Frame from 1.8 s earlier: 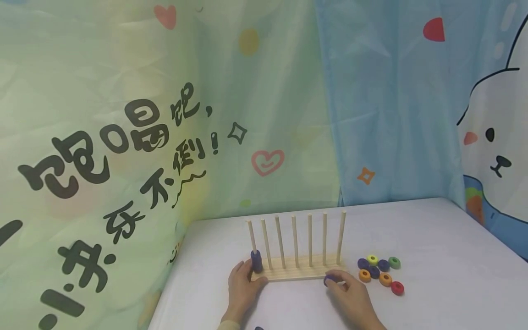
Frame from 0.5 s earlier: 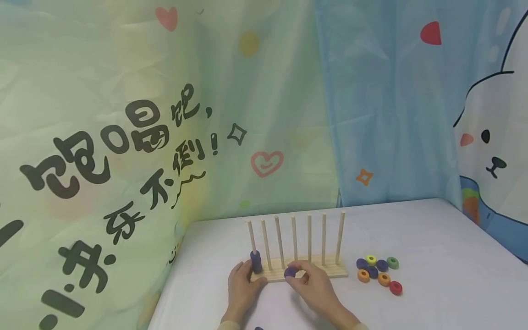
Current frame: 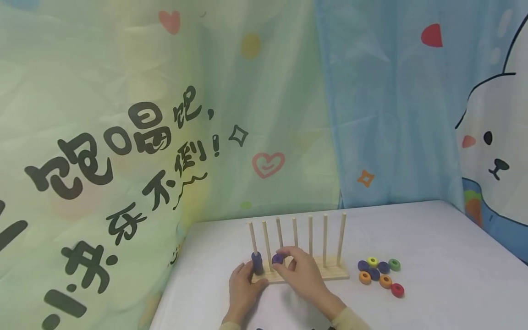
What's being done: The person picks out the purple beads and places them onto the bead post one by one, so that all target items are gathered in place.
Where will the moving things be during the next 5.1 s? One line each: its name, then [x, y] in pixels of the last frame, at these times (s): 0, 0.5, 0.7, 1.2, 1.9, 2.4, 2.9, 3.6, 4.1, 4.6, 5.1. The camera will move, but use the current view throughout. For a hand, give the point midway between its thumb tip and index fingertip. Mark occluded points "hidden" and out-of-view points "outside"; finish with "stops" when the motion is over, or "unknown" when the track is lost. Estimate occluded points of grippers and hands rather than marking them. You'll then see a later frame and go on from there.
purple bead: [277, 259] [271, 247] [269, 242] [263, 232] [255, 220] [250, 220] [251, 224] [256, 250] stops
right hand: [281, 256] [275, 244] [274, 239] [269, 229] [261, 219] [256, 217] [256, 222] [257, 223] [258, 222] [264, 231] [270, 239]

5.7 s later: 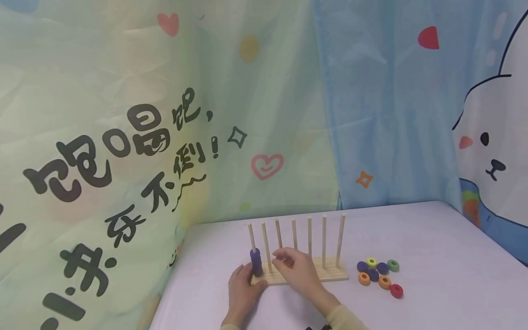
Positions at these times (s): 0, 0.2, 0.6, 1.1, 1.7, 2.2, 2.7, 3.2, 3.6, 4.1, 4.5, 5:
right hand: [280, 255] [287, 262] [298, 272] [314, 276] [326, 274] [331, 273] [346, 267] [367, 263] [379, 266] [378, 269] stops

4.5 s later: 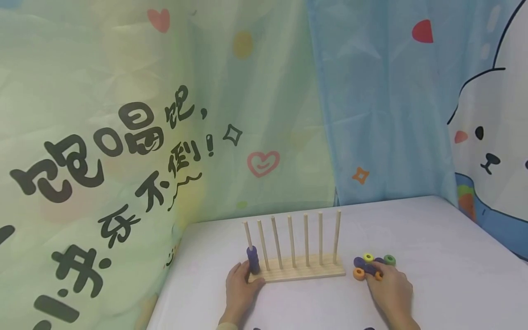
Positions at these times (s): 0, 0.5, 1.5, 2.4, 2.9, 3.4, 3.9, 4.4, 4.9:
purple bead: [370, 270] [371, 268] [356, 265] [323, 279] [311, 288] [304, 291] [298, 283] [289, 271] [281, 262]
right hand: [373, 267] [374, 266] [357, 262] [326, 275] [315, 284] [308, 286] [303, 278] [293, 268] [285, 258]

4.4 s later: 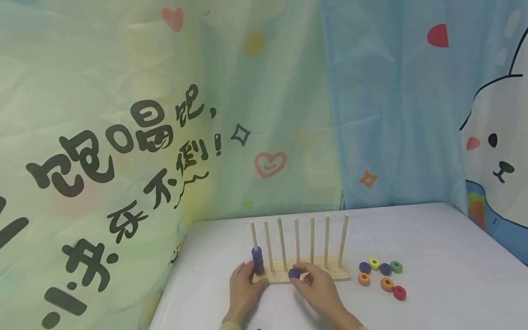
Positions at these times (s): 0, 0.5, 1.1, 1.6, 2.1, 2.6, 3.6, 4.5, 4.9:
purple bead: [295, 273] [287, 264] [275, 250] [267, 239] [264, 227] [257, 221] [252, 222] [256, 246] [256, 246]
right hand: [298, 270] [291, 260] [279, 246] [272, 237] [269, 225] [263, 220] [258, 219] [260, 223] [262, 226]

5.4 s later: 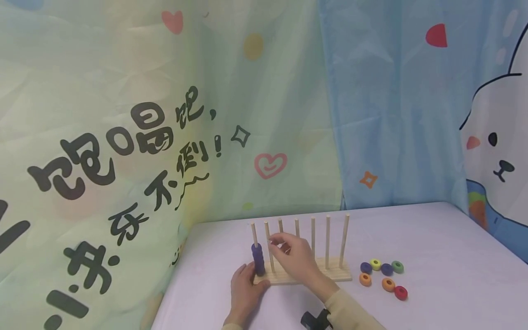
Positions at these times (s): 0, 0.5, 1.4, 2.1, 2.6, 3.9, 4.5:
right hand: [276, 241] [292, 257] [316, 272] [333, 269] [348, 263] [390, 262] [386, 265]

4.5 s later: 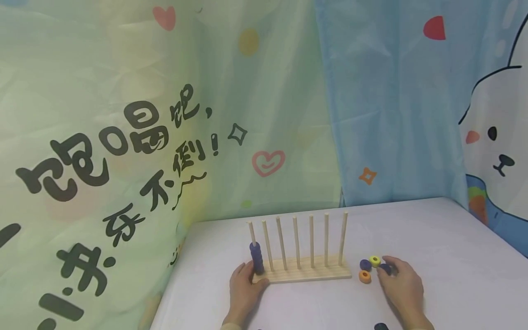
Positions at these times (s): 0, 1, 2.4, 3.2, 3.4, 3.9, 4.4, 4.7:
purple bead: [385, 269] [381, 269] [353, 264] [324, 278] [320, 281] [311, 283] [302, 288] [295, 290]
right hand: [386, 261] [382, 265] [354, 259] [327, 273] [322, 277] [314, 279] [305, 285] [298, 286]

